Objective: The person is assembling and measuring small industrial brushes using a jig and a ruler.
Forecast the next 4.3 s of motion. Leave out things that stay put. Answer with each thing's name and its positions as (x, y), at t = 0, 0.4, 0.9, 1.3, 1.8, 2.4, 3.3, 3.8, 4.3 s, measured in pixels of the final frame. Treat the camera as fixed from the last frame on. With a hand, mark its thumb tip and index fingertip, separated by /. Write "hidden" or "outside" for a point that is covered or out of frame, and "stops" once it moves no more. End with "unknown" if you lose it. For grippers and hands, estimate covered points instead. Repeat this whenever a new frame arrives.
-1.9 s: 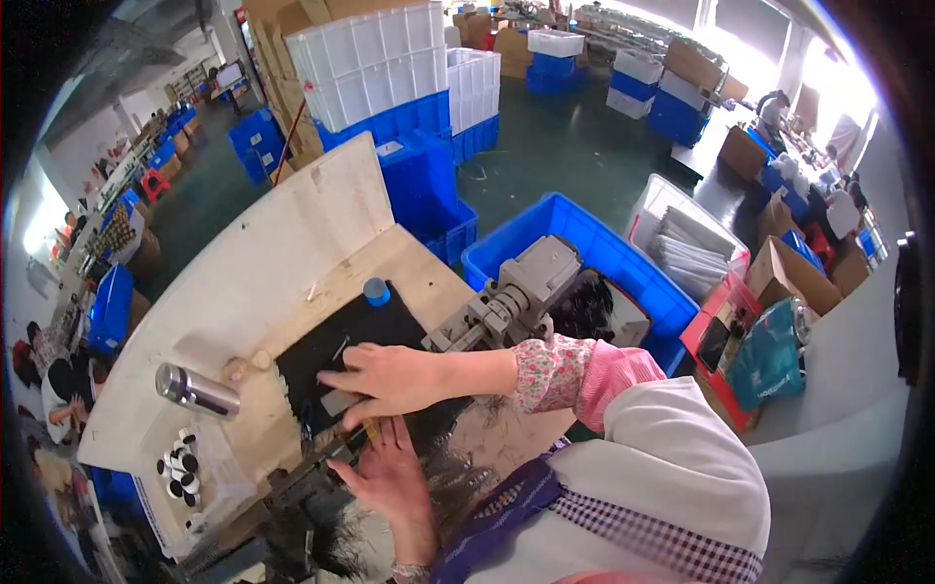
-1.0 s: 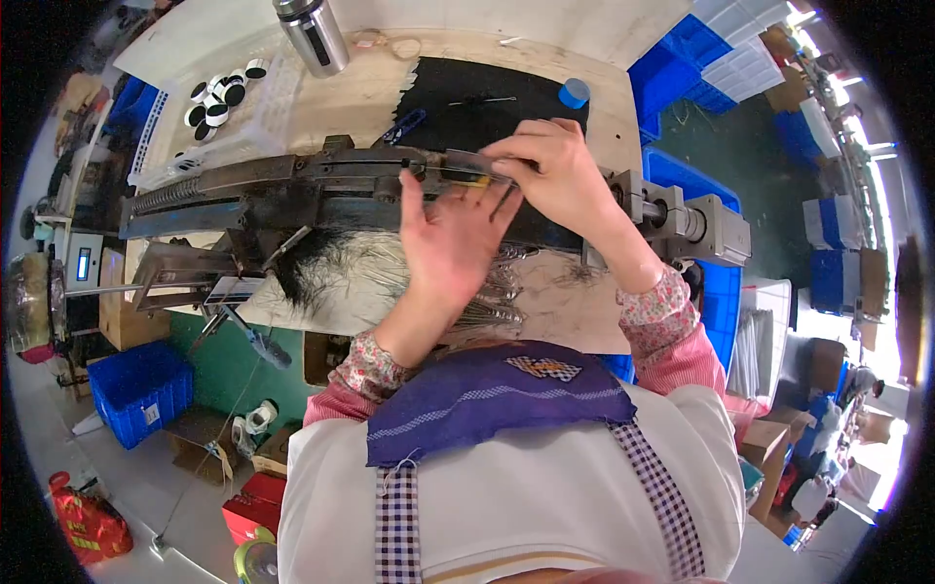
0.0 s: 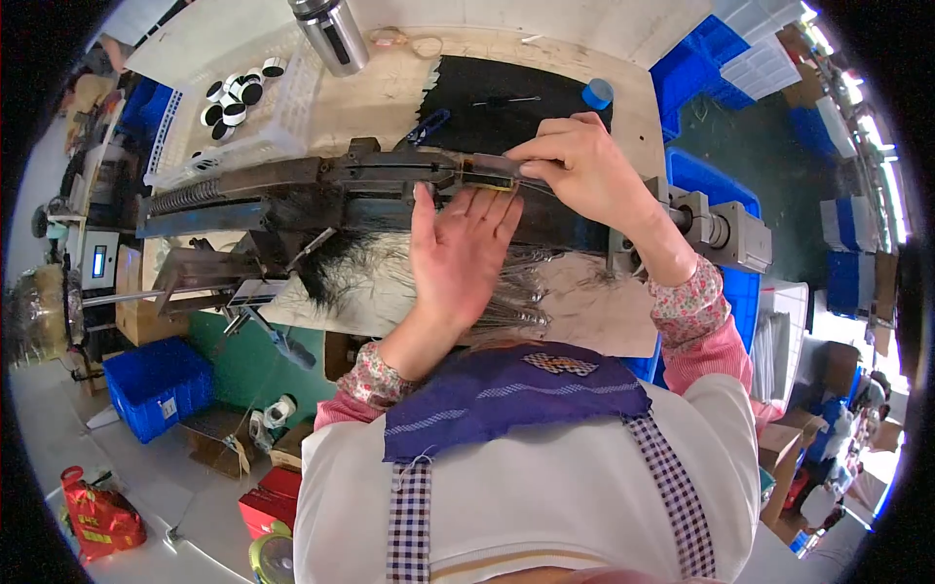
flat metal ruler plate: (497, 164) (496, 164) (523, 134) (493, 161) (502, 234) (508, 295) (609, 304) (641, 180) (526, 192)
yellow bristle trough: (488, 178) (489, 176) (488, 170) (480, 173) (470, 165) (540, 226) stops
U-shaped brush wire: hidden hidden hidden hidden hidden hidden (573, 296) (518, 259) (425, 203)
left hand: (417, 184)/(496, 169) (419, 176)/(494, 164) (413, 184)/(488, 179) (407, 191)/(478, 194) (437, 177)/(475, 187) (358, 284)/(299, 255) (486, 304)/(464, 225) (400, 268)/(416, 252) (465, 231)/(480, 232)
right hand: (531, 169)/(519, 159) (528, 168)/(516, 158) (538, 151)/(528, 132) (524, 198)/(506, 155) (520, 207)/(523, 176) (515, 301)/(511, 285) (619, 299)/(618, 280) (616, 179)/(619, 174) (554, 196)/(543, 184)

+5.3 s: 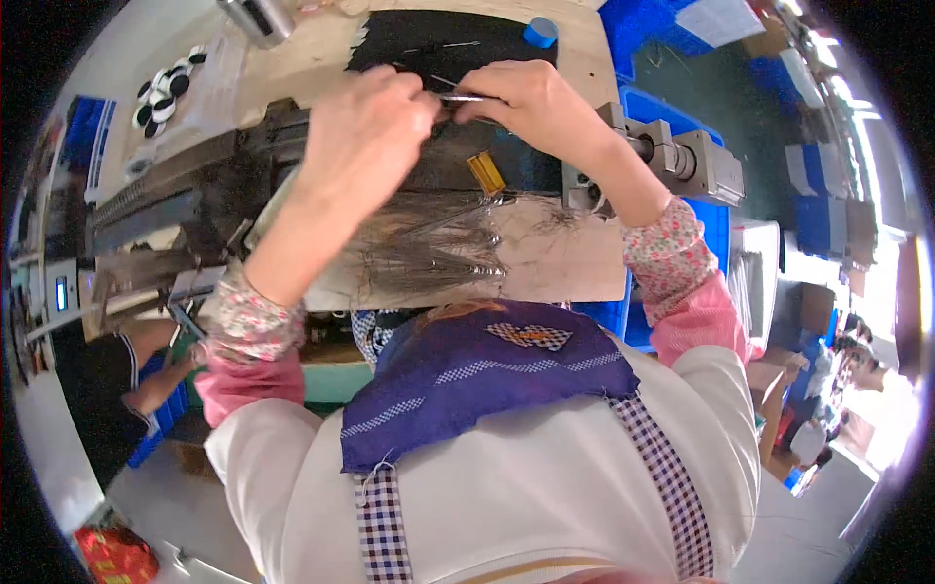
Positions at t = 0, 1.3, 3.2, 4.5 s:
flat metal ruler plate: (470, 98) (460, 193) (454, 71) (425, 108)
yellow bristle trough: (485, 172) hidden (457, 116) (422, 120)
U-shaped brush wire: (443, 88) (464, 119) stops
left hand: (411, 119)/(415, 114) (287, 233)/(310, 248) (422, 117)/(451, 134) (354, 129)/(429, 113)
right hand: (467, 117)/(467, 108) (495, 204)/(465, 193) (452, 99)/(436, 93) (466, 110)/(456, 99)

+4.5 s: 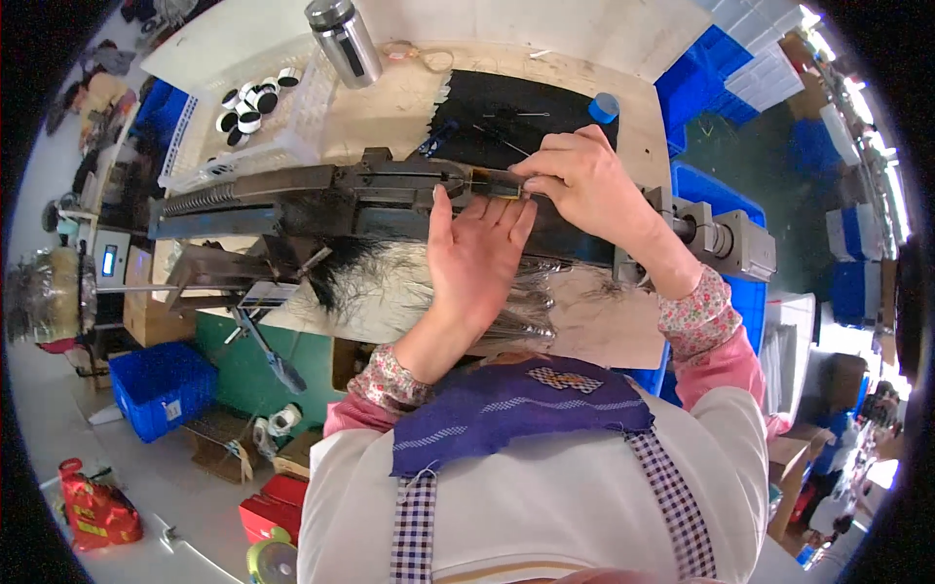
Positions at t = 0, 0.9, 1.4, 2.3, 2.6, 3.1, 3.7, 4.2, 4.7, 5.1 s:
flat metal ruler plate: (501, 177) (500, 175) (500, 169) (552, 267) (563, 291) (646, 270) (554, 204) (551, 234) (568, 195) (524, 173)
yellow bristle trough: (497, 187) (496, 187) (486, 184) (510, 229) stops
silver jig clamp lever: (480, 252) (480, 252) (480, 252) (480, 252) (480, 252) (480, 252) (478, 237) (373, 244) (373, 244) (406, 245)
U-shaped brush wire: (533, 191) (533, 191) (533, 191) (533, 191) (533, 191) (533, 191) (533, 191) (533, 191) (551, 208) hidden
U-shaped brush wire: hidden hidden hidden hidden (526, 277) (603, 265) (499, 244) (323, 280) (420, 209) (485, 168)
left hand: (439, 187)/(504, 183) (426, 188)/(504, 184) (416, 191)/(477, 206) (501, 290)/(537, 257) (257, 357)/(212, 351) (428, 312)/(399, 256) (505, 262)/(518, 284) (316, 303)/(346, 311) (547, 212)/(532, 217) (444, 185)/(458, 175)
right hand: (535, 183)/(528, 172) (529, 180)/(518, 169) (525, 197)/(523, 171) (554, 299)/(547, 287) (566, 299)/(560, 283) (625, 279)/(626, 256) (571, 205)/(554, 187) (571, 234)/(554, 215) (571, 203)/(573, 186) (508, 182)/(503, 164)

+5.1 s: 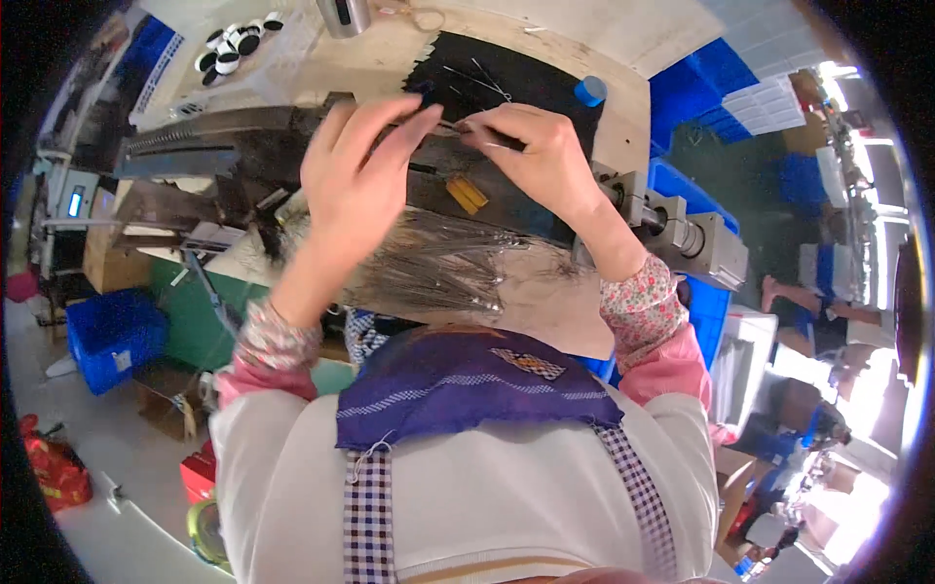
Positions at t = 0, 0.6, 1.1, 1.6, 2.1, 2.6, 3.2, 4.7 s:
flat metal ruler plate: (494, 136) (439, 147) (496, 170) (562, 257) (508, 105) (508, 109) hidden (472, 131)
yellow bristle trough: (466, 193) (466, 193) (482, 176) (554, 276) (507, 119) (489, 145) (461, 138) (465, 146)
silver jig clamp lever: (354, 195) (408, 202) (421, 212) stops
U-shaped brush wire: (453, 127) (479, 142) (498, 153) stops
left hand: (405, 136)/(421, 126) (436, 210)/(419, 201) (262, 206)/(284, 211) (530, 185)/(530, 217) (475, 147)/(489, 168) (472, 147)/(498, 171) (407, 129)/(484, 132) (396, 136)/(474, 141)
right hand: (475, 143)/(472, 124) (459, 148)/(449, 137) (493, 178)/(504, 165) (559, 265)/(559, 251) (542, 123)/(516, 103) (500, 130)/(486, 115) (489, 181)/(462, 145) (497, 140)/(490, 131)

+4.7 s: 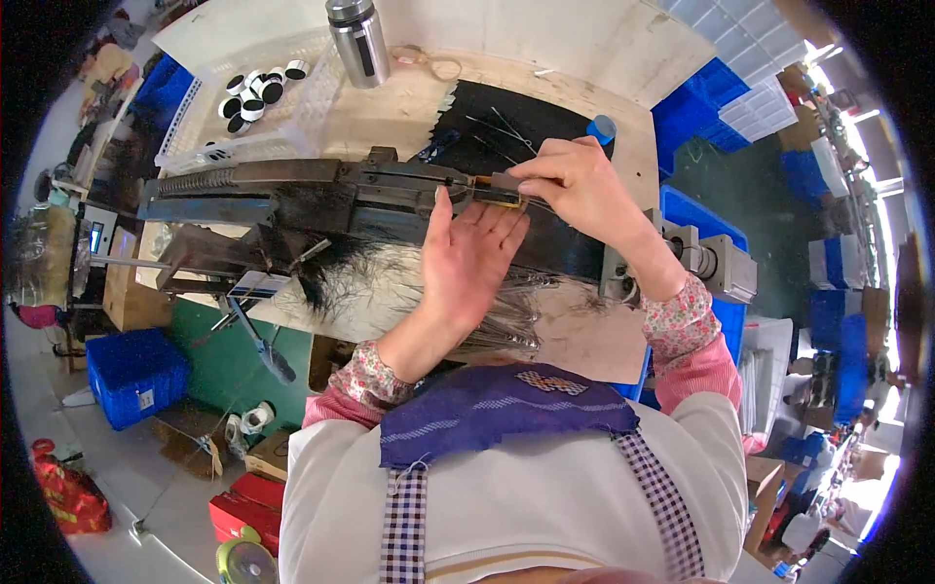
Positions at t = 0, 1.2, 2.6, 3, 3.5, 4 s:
flat metal ruler plate: (504, 181) (484, 189) (475, 336) (604, 288) (597, 210) (536, 218)
yellow bristle trough: (497, 194) hidden (498, 245) stops
silver jig clamp lever: (471, 261) (471, 261) (471, 261) (471, 261) (471, 261) (409, 227)
U-shaped brush wire: hidden hidden hidden (566, 286) (420, 282) (374, 269)
left hand: (437, 189)/(506, 190) (421, 196)/(491, 197) (253, 338)/(208, 325) (286, 326)/(246, 311) (435, 287)/(445, 291) (365, 221)/(375, 236)
right hand: (527, 189)/(521, 180) (506, 188)/(502, 176) (489, 335)/(482, 326) (582, 286)/(584, 274) (594, 216)/(589, 199) (558, 221)/(546, 207)

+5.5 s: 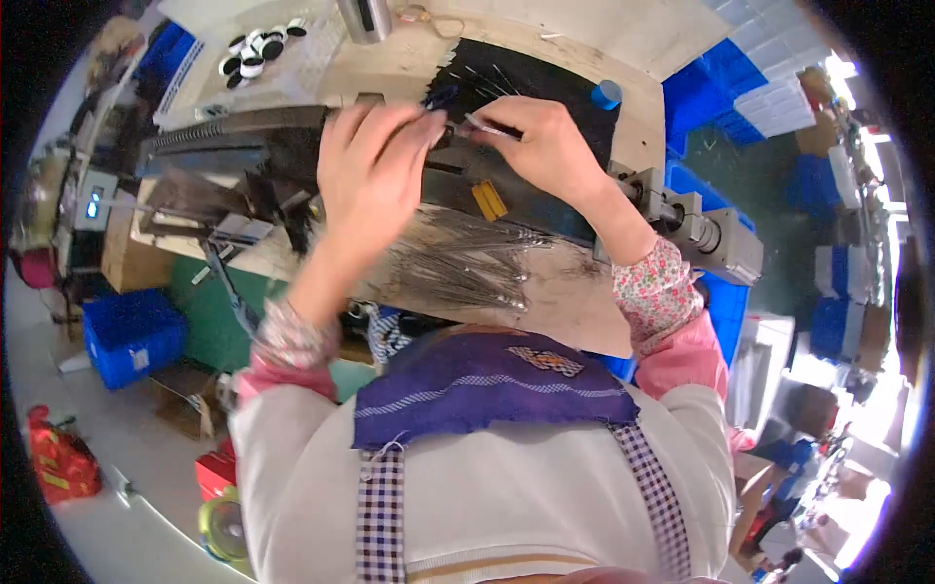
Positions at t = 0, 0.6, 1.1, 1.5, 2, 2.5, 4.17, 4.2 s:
flat metal ruler plate: (494, 127) (460, 132) (509, 174) (527, 202) (553, 245) (516, 134) (489, 133) (488, 134)
yellow bristle trough: (488, 200) (488, 200) (498, 184) (520, 209) (547, 255) (497, 149) (482, 142) (481, 142)
U-shaped brush wire: (450, 128) (490, 140) (517, 150) stops
left hand: (434, 133)/(430, 121) (467, 209)/(449, 196) (283, 211)/(303, 214) (401, 185)/(421, 203) (512, 147)/(522, 170) (494, 149)/(509, 170) (423, 134)/(506, 137) (423, 135)/(506, 139)
right hand: (481, 131)/(482, 117) (467, 140)/(466, 128) (507, 178)/(518, 171) (529, 201)/(539, 194) (568, 251)/(572, 243) (518, 143)/(505, 133) stops

